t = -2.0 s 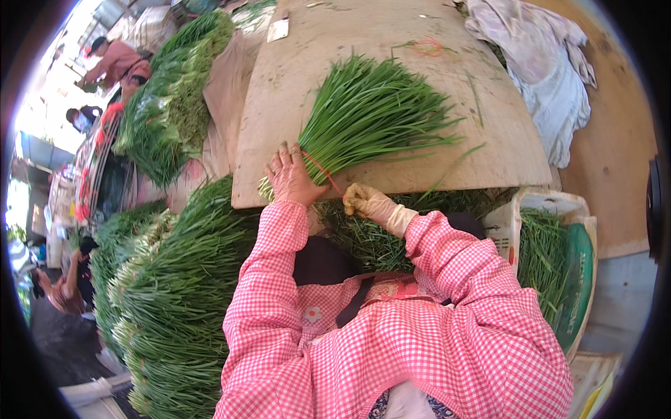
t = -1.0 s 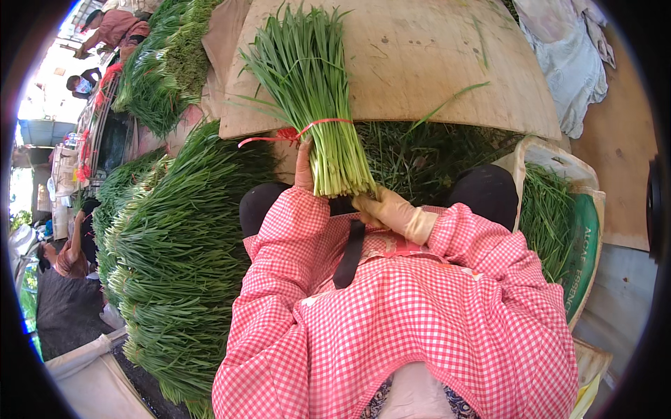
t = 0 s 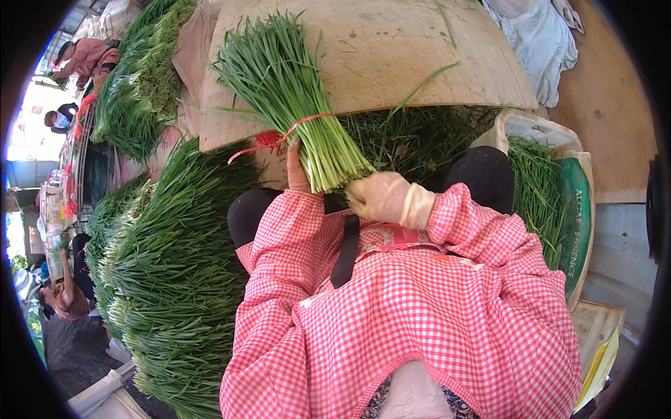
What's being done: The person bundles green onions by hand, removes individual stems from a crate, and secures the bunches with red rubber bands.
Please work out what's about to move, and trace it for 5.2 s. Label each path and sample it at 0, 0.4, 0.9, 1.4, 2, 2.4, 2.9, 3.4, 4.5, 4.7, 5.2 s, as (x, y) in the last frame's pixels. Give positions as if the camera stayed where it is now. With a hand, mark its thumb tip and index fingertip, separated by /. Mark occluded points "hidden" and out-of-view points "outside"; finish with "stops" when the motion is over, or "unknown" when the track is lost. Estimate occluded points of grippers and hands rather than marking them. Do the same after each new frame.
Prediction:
bunch of green onions with red tie: (294, 101) (291, 100) (293, 100) (293, 102) (290, 103) (291, 102) (291, 102) (290, 103) outside (259, 4) (253, 6)
left hand: (294, 137)/(314, 127) (285, 138)/(304, 124) (290, 138)/(310, 126) (297, 136)/(327, 123) (304, 136)/(330, 126) (305, 136)/(327, 129) (305, 136)/(328, 129) (293, 143)/(320, 131) outside outside outside
right hand: (356, 202)/(360, 200) (391, 154)/(387, 141) (371, 203)/(370, 202) (334, 135)/(349, 129) (342, 135)/(351, 132) (341, 127)/(347, 131) (339, 129)/(345, 131) (376, 125)/(374, 136) outside (277, 7)/outside outside

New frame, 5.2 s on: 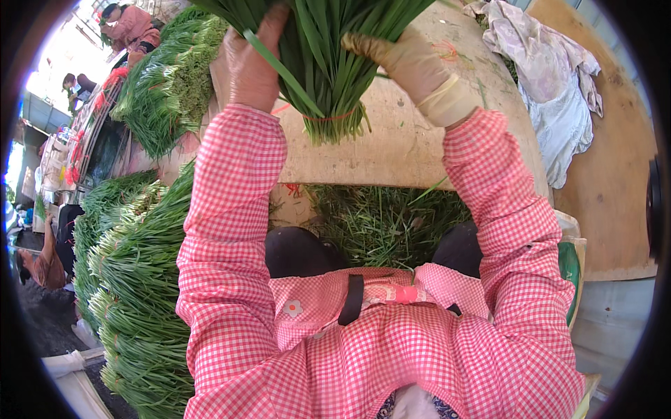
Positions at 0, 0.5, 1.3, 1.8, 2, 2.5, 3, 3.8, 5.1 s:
bunch of green onions with red tie: (328, 58) (335, 68) (348, 135) stops
left hand: (286, 24)/(281, 4) (294, 42)/(285, 24) (291, 170)/(284, 158) (322, 172)/(320, 163) (315, 175)/(313, 167) (342, 206)/(345, 184) (325, 207)/(326, 187) (328, 207)/(331, 187) (333, 207)/(340, 187)
right hand: (345, 43)/(348, 34) (356, 62)/(352, 48) (380, 170)/(375, 158) (362, 269)/(362, 265) (393, 215)/(384, 220) (372, 176)/(367, 174) (395, 218)/(386, 215) (363, 170)/(364, 174) (430, 103)/(436, 89)

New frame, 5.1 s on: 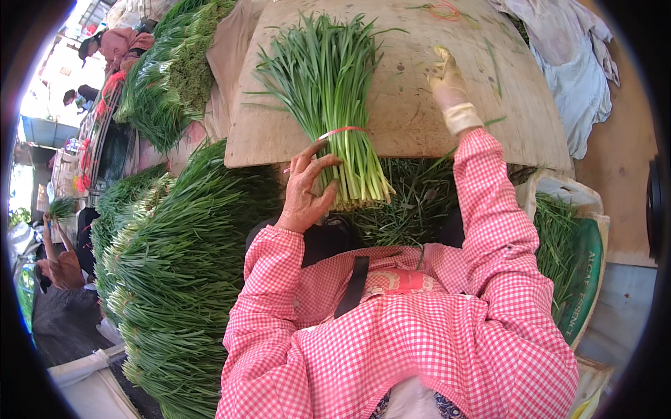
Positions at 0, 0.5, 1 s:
left hand: (332, 184)/(337, 162) (344, 190)/(344, 176) (317, 172)/(316, 176)
right hand: (433, 66)/(438, 50) (371, 147)/(385, 126) (372, 153)/(359, 156)

